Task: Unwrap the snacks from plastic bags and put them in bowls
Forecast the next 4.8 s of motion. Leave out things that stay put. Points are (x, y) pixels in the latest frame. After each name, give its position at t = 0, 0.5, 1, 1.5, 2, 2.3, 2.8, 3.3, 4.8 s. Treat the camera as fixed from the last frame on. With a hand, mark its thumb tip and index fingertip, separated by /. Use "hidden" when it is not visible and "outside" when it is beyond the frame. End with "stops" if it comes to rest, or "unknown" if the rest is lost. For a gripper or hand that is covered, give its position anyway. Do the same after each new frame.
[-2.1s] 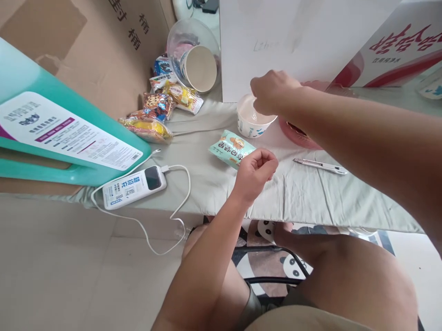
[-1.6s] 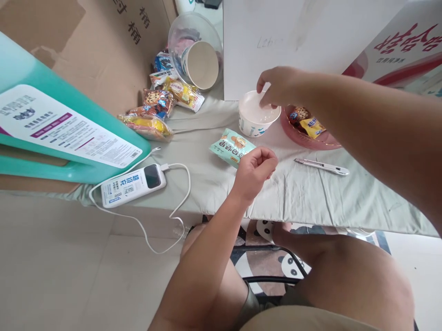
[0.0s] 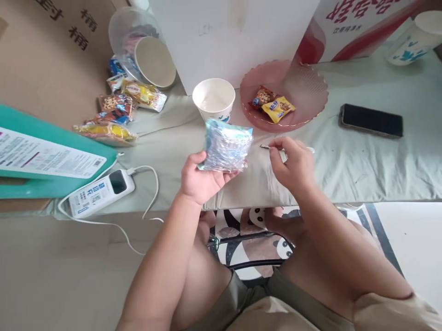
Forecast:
green snack packet: (227, 145) (224, 140) (232, 147) (215, 141) (231, 153) (233, 152) (249, 161) (246, 161) (250, 177)
blue snack packet: (227, 147) (224, 140) (232, 147) (215, 139) (232, 149) (234, 149) (250, 158) (246, 156) (247, 162)
clear plastic wrap sheet: (227, 147) (224, 140) (232, 147) (215, 141) (231, 150) (233, 150) (231, 156) (226, 155) (254, 185)
white utility knife: (287, 149) (285, 152) (267, 159) (271, 157) (291, 151) (296, 151) (304, 153) stops
left hand: (213, 148)/(228, 141) (207, 135)/(228, 135) (222, 146)/(234, 146) (202, 140)/(221, 132) (221, 152)/(213, 138) (233, 154)/(228, 147) (208, 144)/(203, 146) (190, 147)/(183, 148) (238, 199)/(235, 204)
right hand: (272, 150)/(267, 151) (285, 155)/(280, 151) (263, 161)/(261, 171) (266, 159)/(264, 164) (289, 155)/(285, 147) (276, 155)/(272, 145) (258, 169)/(252, 156) (268, 162)/(269, 164) (280, 177)/(273, 186)

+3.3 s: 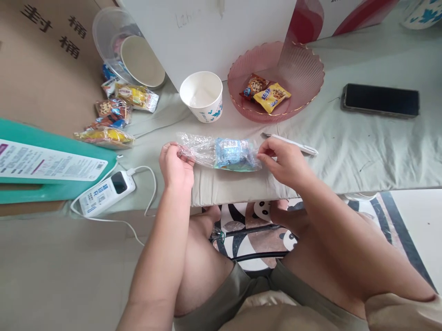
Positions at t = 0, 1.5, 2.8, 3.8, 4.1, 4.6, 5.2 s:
green snack packet: (236, 156) (238, 173) hidden (268, 81) stops
blue snack packet: (235, 151) (233, 158) hidden (296, 96) stops
clear plastic wrap sheet: (214, 152) (241, 181) (231, 182) (239, 170) (238, 163) stops
left hand: (178, 146)/(172, 148) (225, 195)/(223, 201) (208, 158)/(199, 158) (209, 162)/(200, 155) (192, 145)/(181, 143) (181, 127)/(179, 137) (193, 133)/(195, 144)
right hand: (258, 155)/(259, 157) (268, 170)/(263, 180) unknown

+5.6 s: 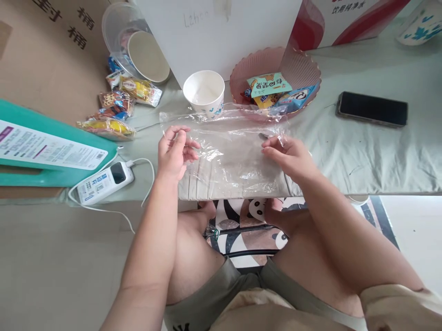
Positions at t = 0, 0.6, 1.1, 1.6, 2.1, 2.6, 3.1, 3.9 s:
clear plastic wrap sheet: (231, 150) (229, 147) (232, 168) (232, 153) (242, 191) (246, 153) (245, 153) (238, 155)
left hand: (194, 131)/(191, 132) (174, 147)/(165, 157) (188, 136)/(190, 149) (190, 155)/(187, 137) (211, 171)/(218, 149) (217, 142)/(216, 135) (201, 134)/(199, 135) (200, 130)/(195, 133)
right hand: (263, 145)/(266, 144) (286, 138)/(284, 139) (271, 138)/(272, 159) (278, 147)/(275, 136) (240, 177)/(238, 154) (252, 151)/(261, 159) (260, 140)/(269, 149) (247, 151)/(256, 160)

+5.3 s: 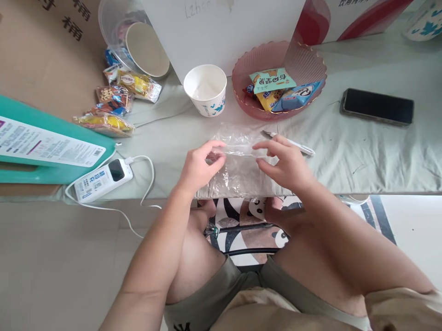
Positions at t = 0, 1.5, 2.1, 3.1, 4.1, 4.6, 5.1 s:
clear plastic wrap sheet: (239, 161) (240, 151) (246, 160) (202, 90) (206, 83) stops
left hand: (224, 160)/(227, 149) (220, 150)/(221, 143) (248, 156)/(245, 154) (197, 132)/(193, 138) (212, 153)/(210, 157) (214, 154)/(212, 159) (191, 144)/(186, 151)
right hand: (259, 159)/(252, 149) (253, 153)/(259, 144) (249, 158)/(256, 149) (173, 62)/(187, 55) unknown

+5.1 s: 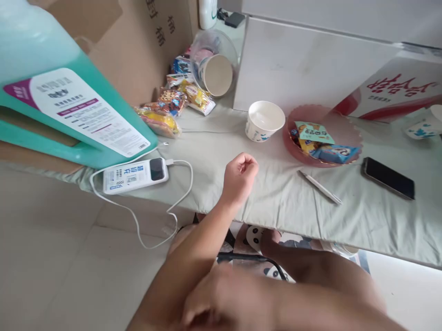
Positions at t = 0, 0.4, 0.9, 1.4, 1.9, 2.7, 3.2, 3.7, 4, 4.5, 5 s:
white utility knife: (321, 188) (321, 188) (321, 188) (321, 188) (321, 188) (321, 188) (321, 188) (321, 188) (321, 188) (321, 188) (315, 181)
yellow and orange snack packet: (159, 121) (158, 120) (169, 128) (194, 143) (235, 163) (276, 181) (299, 172) (269, 174) (277, 183) (286, 178) (271, 172)
crinkled clear plastic wrap: (159, 121) (158, 120) (170, 128) (194, 143) (219, 155) (274, 181) (296, 169) (265, 189) (273, 184) (284, 178) (267, 172)
wrapped brown cookie packets: (171, 101) (162, 105) (165, 108) (192, 116) (227, 139) stops
wrapped yellow and white snack packet: (198, 97) (198, 97) (185, 86) (206, 101) (211, 102) stops
left hand: (257, 167)/(253, 172) (222, 148)/(216, 157) (230, 146)/(220, 159) (216, 145)/(212, 157) (236, 160)/(232, 162) (293, 187)/(282, 180) (310, 181)/(295, 169) (278, 162)/(281, 166) (292, 180)/(281, 169) (310, 194)/(289, 177) (288, 170)/(268, 163)
right hand: (173, 317)/(188, 326) (159, 123)/(153, 101) (147, 110)/(158, 108) (196, 149)/(185, 126) (247, 181)/(243, 154) (303, 197)/(298, 178) (300, 191)/(309, 172) (284, 201)/(285, 182) (282, 207)/(277, 203) (293, 190)/(300, 192) (315, 184)/(318, 181)

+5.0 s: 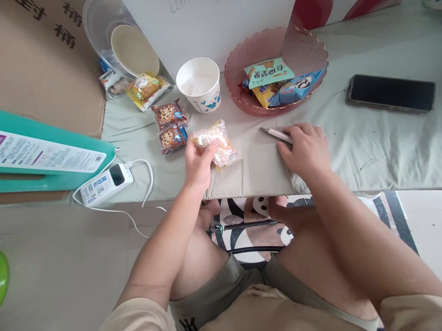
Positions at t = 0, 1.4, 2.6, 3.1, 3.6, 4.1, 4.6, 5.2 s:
white utility knife: (282, 136) (267, 146) (302, 131) stops
yellow and orange snack packet: (217, 146) (208, 141) (236, 147) (235, 149) (235, 153) (237, 154) (239, 158) (276, 139)
crinkled clear plastic wrap: (217, 146) (208, 141) (227, 148) (226, 157) (230, 161) (251, 165) (232, 167) (214, 152)
left hand: (219, 139)/(208, 138) (185, 132)/(195, 125) (217, 150)/(207, 135) (206, 160)/(203, 156) (192, 160)/(191, 156) (233, 172)/(228, 160) (209, 142)/(208, 160) (172, 123)/(187, 146)
right hand: (280, 141)/(283, 135) (268, 151)/(267, 152) (271, 156)/(262, 145) (260, 174)/(254, 159) (263, 178)/(271, 187) (242, 194)/(246, 201) (238, 165)/(250, 140) (271, 147)/(270, 119)

